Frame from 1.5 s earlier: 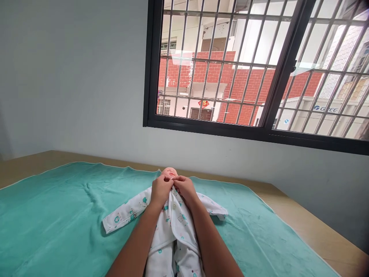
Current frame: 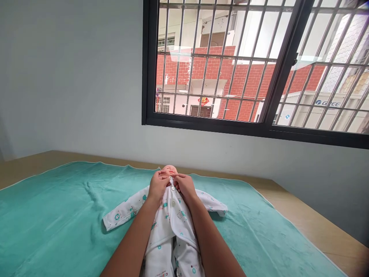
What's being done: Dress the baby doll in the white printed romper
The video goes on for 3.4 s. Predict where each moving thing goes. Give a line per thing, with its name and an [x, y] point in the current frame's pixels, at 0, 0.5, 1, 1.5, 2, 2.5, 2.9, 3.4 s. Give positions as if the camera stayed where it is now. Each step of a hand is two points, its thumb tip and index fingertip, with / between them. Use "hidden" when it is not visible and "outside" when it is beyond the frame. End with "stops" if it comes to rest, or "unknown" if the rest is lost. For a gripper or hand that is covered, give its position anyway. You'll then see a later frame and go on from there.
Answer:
left hand: [171, 179]/[167, 172] [171, 178]/[173, 175] [171, 180]/[175, 178] [171, 180]/[171, 184] [170, 178]/[168, 181] [144, 202]/[146, 190] [116, 208]/[118, 210] [107, 205]/[106, 212]
right hand: [176, 181]/[171, 177] [176, 180]/[171, 177] [176, 179]/[174, 175] [176, 179]/[174, 176] [177, 178]/[174, 175] [201, 201]/[200, 193] [215, 202]/[213, 199] [221, 200]/[223, 209]

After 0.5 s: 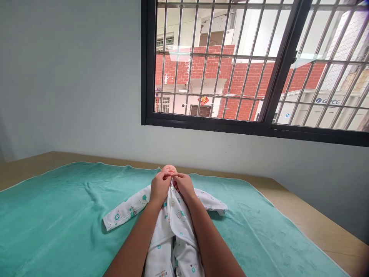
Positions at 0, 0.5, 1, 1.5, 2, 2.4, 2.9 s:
left hand: [170, 178]/[173, 175] [171, 180]/[174, 178] [171, 180]/[171, 184] [169, 178]/[168, 181] [144, 202]/[146, 191] [116, 208]/[118, 210] [107, 206]/[106, 213]
right hand: [175, 180]/[171, 177] [176, 179]/[173, 175] [176, 179]/[173, 175] [177, 178]/[173, 175] [201, 200]/[200, 193] [214, 201]/[213, 199] [221, 199]/[223, 208]

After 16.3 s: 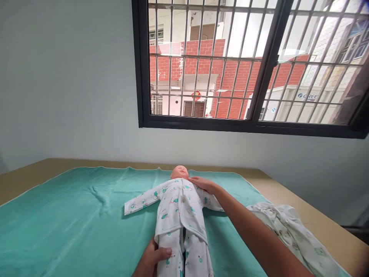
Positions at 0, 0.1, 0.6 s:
left hand: [172, 247]/[172, 227] [171, 243]/[169, 226] [164, 229]/[160, 220]

